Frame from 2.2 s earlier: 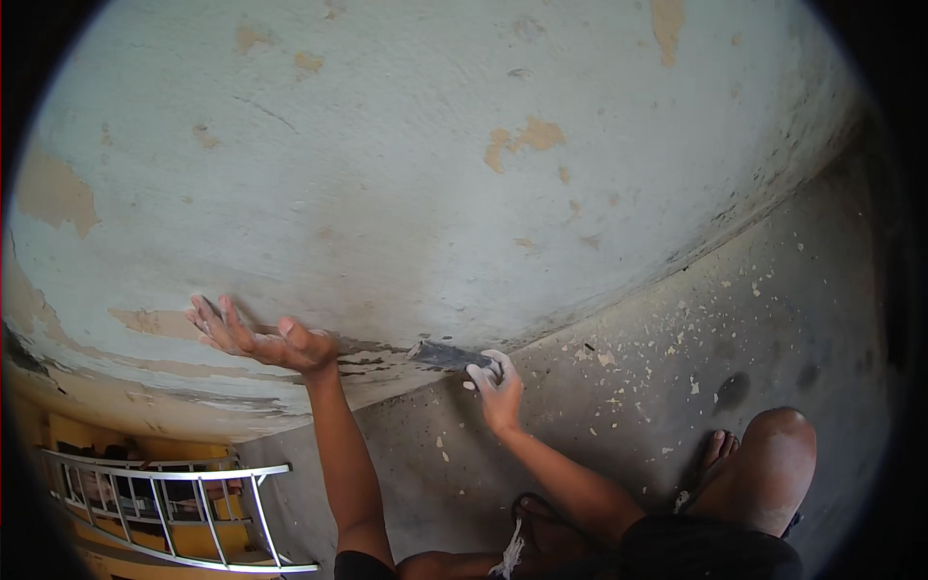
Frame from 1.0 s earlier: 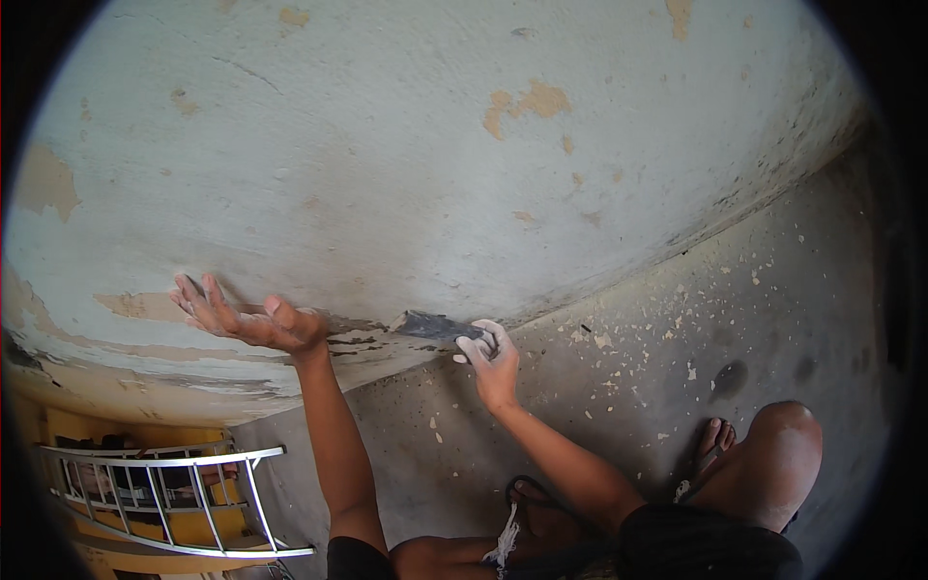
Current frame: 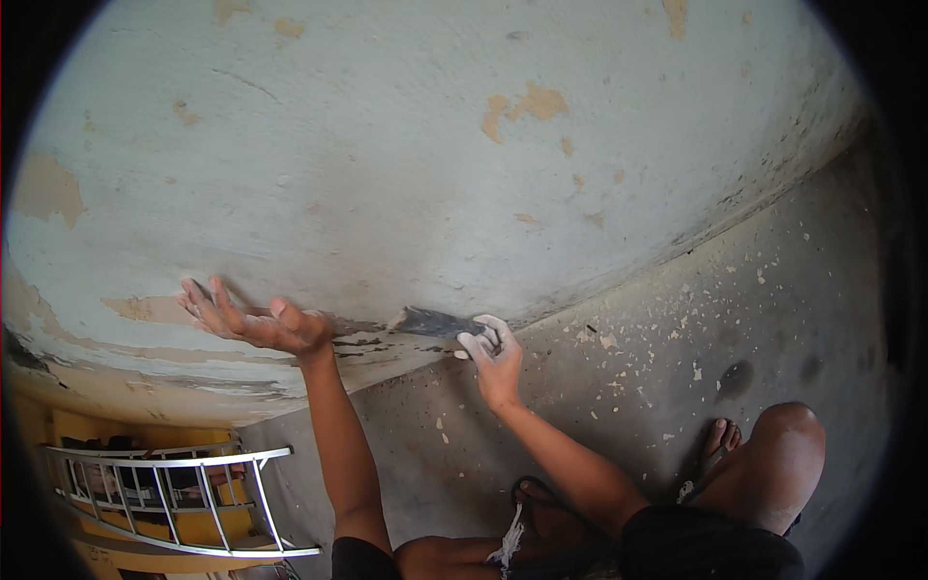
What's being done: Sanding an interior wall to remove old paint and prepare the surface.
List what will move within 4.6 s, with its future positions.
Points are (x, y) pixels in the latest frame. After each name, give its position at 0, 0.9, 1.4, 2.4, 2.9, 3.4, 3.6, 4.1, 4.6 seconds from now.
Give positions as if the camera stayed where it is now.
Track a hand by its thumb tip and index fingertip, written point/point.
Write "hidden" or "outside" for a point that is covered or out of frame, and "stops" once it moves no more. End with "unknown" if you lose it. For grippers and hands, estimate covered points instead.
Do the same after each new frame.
folded dark gray sandpaper: (438, 323) (429, 326) (457, 326) (461, 326) (431, 321) (454, 325) (427, 315) (447, 329) (430, 319)

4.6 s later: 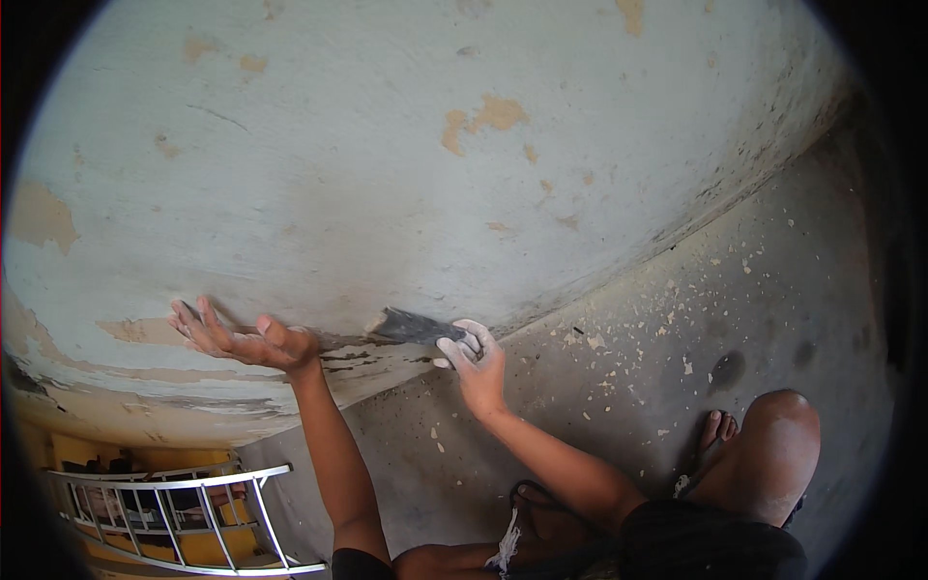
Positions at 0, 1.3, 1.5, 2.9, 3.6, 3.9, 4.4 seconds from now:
folded dark gray sandpaper: (416, 329) (438, 326) (416, 329) (430, 325) (455, 339) (448, 331) (453, 342)
right hand: (444, 342)/(454, 326) (456, 338)/(465, 323) (448, 343)/(457, 328) (454, 337)/(463, 322) (472, 349)/(481, 335) (470, 343)/(478, 330) (473, 354)/(483, 342)

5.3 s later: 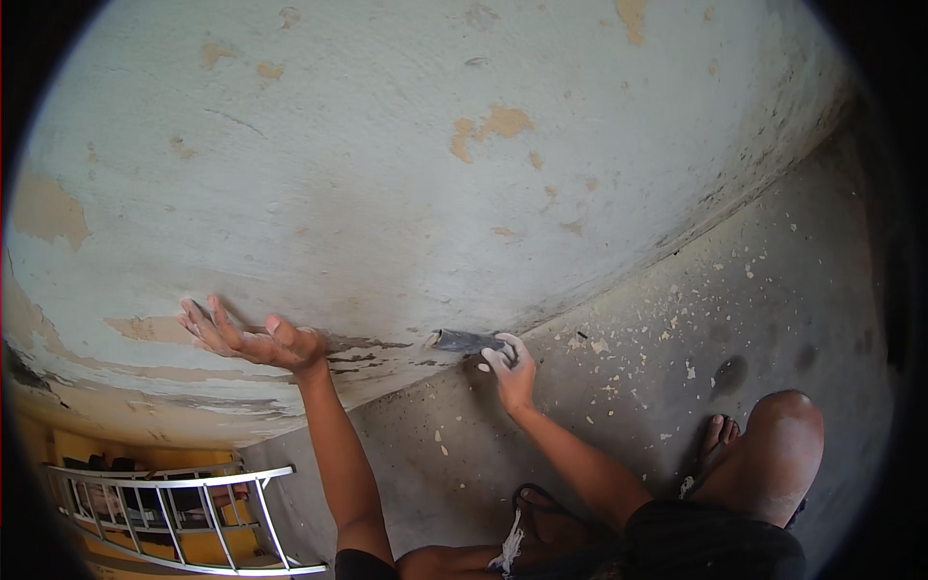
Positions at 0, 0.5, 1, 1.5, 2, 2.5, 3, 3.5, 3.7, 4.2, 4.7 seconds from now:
folded dark gray sandpaper: (467, 342) (458, 343) (468, 341) (455, 342) (465, 342) (431, 335) (466, 344) (442, 338) (470, 342) (445, 338) (476, 337)
right hand: (485, 351)/(494, 337) (480, 354)/(489, 339) (484, 347)/(493, 333) (478, 354)/(488, 339) (485, 349)/(494, 335) (459, 347)/(468, 330) (483, 352)/(493, 338) (466, 350)/(476, 334) (490, 350)/(499, 339) (472, 349)/(481, 334) (495, 346)/(503, 335)

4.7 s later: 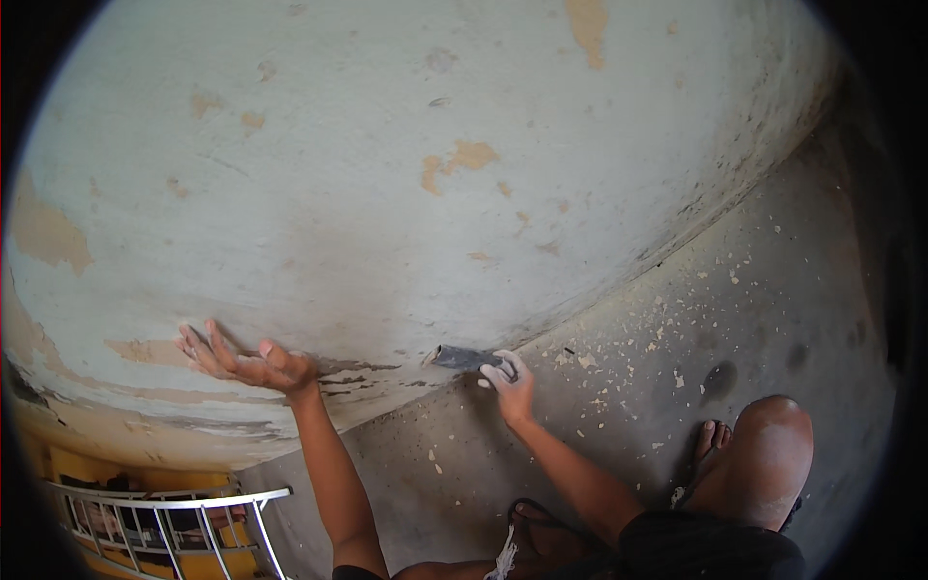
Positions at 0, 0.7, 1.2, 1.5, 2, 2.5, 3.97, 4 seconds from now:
folded dark gray sandpaper: (465, 358) (451, 358) (450, 348) (434, 349) (458, 358) (446, 354) (456, 351) (447, 349)
right hand: (485, 366)/(492, 356) (469, 367)/(479, 354) (470, 358)/(479, 343) (460, 358)/(468, 343) (476, 367)/(485, 354) (468, 366)/(477, 351) (475, 359)/(485, 344) (475, 359)/(485, 345)

